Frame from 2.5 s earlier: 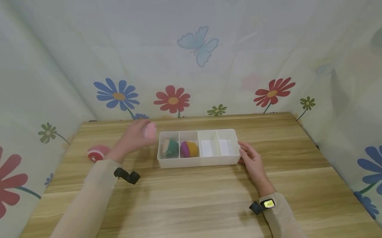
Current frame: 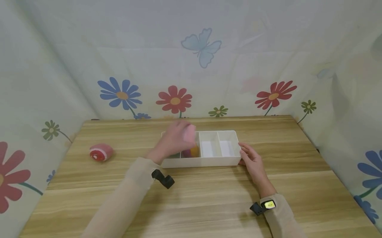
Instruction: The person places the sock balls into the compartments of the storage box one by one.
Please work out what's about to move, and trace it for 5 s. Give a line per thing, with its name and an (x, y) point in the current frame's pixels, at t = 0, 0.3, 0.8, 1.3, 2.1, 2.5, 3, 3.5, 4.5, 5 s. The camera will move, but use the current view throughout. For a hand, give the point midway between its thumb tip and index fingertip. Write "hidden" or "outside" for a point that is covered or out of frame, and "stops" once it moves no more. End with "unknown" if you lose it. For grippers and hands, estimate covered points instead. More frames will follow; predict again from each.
light pink sock ball: (189, 134) (192, 135) (200, 137) (206, 138) (214, 140) (215, 141) (213, 146) (209, 147) stops
left hand: (191, 134) (193, 135) (201, 137) (206, 138) (213, 139) (213, 140) (210, 140) (205, 136) (190, 134) (183, 134)

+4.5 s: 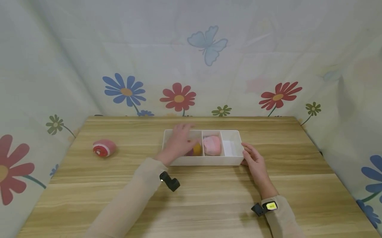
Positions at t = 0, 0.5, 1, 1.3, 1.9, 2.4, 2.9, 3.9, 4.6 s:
left hand: (194, 132) (187, 132) (179, 132) (174, 132) (164, 132) (154, 132) (143, 132) (120, 134) (106, 139)

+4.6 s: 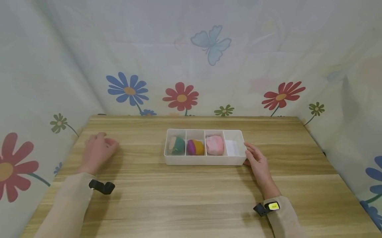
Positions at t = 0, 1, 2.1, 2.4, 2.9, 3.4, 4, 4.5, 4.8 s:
pink and red sock ball with white stripe: (108, 145) (111, 144) (123, 142) (127, 140) (135, 138) (142, 136) (153, 134) (166, 134) (174, 134)
left hand: (109, 138) (112, 141) (124, 138) (128, 137) (135, 135) (143, 133) (154, 132) (168, 132) (174, 132)

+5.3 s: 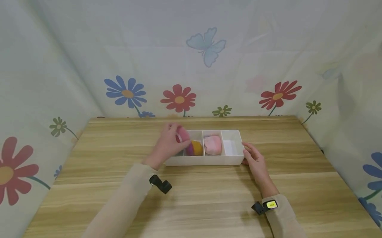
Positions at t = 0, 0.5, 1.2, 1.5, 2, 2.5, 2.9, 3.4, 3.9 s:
pink and red sock ball with white stripe: (181, 135) (193, 136) (204, 137) (210, 138) (219, 140) (229, 141) (233, 141) (234, 145) (231, 145)
left hand: (183, 134) (194, 135) (205, 137) (210, 138) (218, 139) (228, 141) (232, 140) (233, 139) (228, 139)

